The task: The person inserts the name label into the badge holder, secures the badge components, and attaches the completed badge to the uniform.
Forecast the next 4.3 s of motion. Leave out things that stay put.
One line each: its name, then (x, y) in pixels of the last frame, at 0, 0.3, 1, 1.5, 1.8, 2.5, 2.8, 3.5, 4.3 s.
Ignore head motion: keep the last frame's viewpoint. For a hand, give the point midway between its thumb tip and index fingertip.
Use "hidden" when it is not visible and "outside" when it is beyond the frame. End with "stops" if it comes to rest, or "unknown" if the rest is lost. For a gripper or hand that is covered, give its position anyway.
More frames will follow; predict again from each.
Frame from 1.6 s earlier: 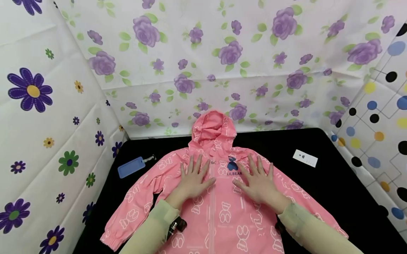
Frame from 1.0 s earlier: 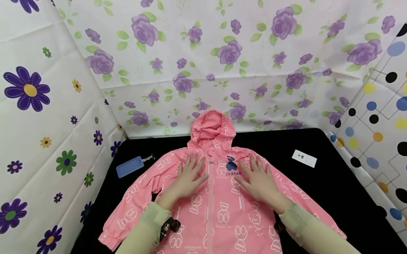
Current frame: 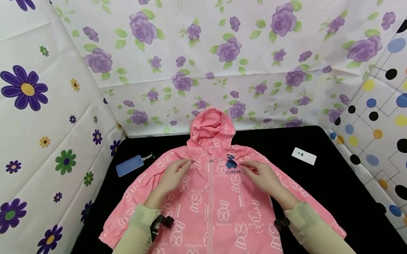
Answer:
left hand: (190, 160) (183, 162) (160, 161) (142, 158) (138, 157) (138, 163) stops
right hand: (237, 164) (238, 165) (243, 165) stops

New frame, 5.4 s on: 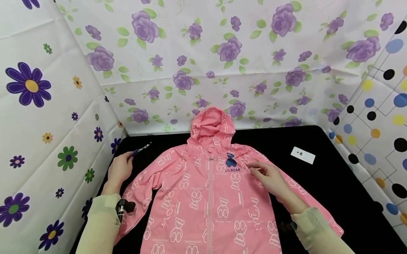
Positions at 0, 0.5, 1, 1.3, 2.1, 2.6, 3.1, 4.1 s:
blue badge holder: (132, 155) (143, 151) (164, 154) (179, 159) (199, 166) (204, 168) (209, 172) (210, 176)
metal badge clip with clear strap: (146, 147) (156, 141) (179, 142) (192, 146) (212, 149) (217, 150) (224, 156) (227, 164)
left hand: (134, 154) (144, 150) (166, 152) (180, 155) (199, 159) (205, 160) (211, 163) (212, 167)
right hand: (245, 165) (244, 167) (241, 166) (239, 166) (235, 163) (232, 163) (229, 161) (224, 164)

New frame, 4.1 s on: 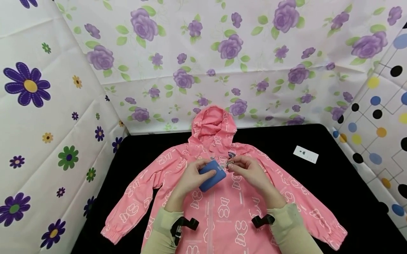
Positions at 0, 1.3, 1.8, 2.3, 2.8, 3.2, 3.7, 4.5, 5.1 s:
blue badge holder: (211, 176) (214, 173) (219, 173) (219, 172) (219, 175) (218, 173) stops

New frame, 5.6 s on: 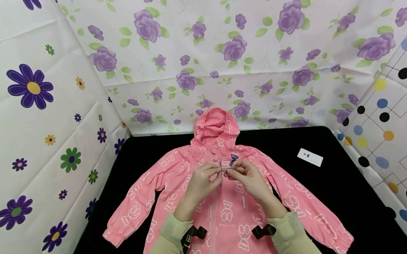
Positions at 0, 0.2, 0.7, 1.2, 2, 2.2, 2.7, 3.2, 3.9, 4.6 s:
metal badge clip with clear strap: (225, 170) (225, 170) (224, 171) (224, 171) (223, 171) (224, 172) (224, 171) (227, 168) (231, 166) (233, 167)
left hand: (218, 170) (219, 171) (217, 172) (216, 171) (216, 172) (216, 172) (213, 170) (214, 165) (214, 161) (219, 163)
right hand: (227, 169) (227, 169) (226, 170) (226, 169) (225, 170) (225, 170) (226, 170) (228, 167) (232, 165) (234, 161)

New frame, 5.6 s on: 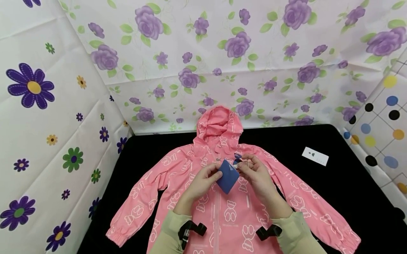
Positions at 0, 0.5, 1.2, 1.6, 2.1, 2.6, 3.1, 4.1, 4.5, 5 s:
metal badge clip with clear strap: (238, 165) (245, 164) (244, 165) (250, 163) (255, 159) (256, 156) (261, 156) (274, 144) (279, 148) (283, 150)
right hand: (237, 160) (236, 160) (237, 163) (244, 162) (249, 156) (255, 152) (260, 152) (277, 147) (281, 149) (282, 150)

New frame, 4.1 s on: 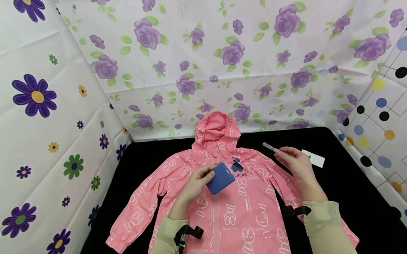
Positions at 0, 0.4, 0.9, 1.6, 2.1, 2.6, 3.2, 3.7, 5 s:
metal badge clip with clear strap: (271, 147) (276, 151) (280, 153) stops
right hand: (274, 150) (278, 152) (279, 153) (280, 157) (280, 157) (281, 157) (281, 156) (274, 148) (231, 174)

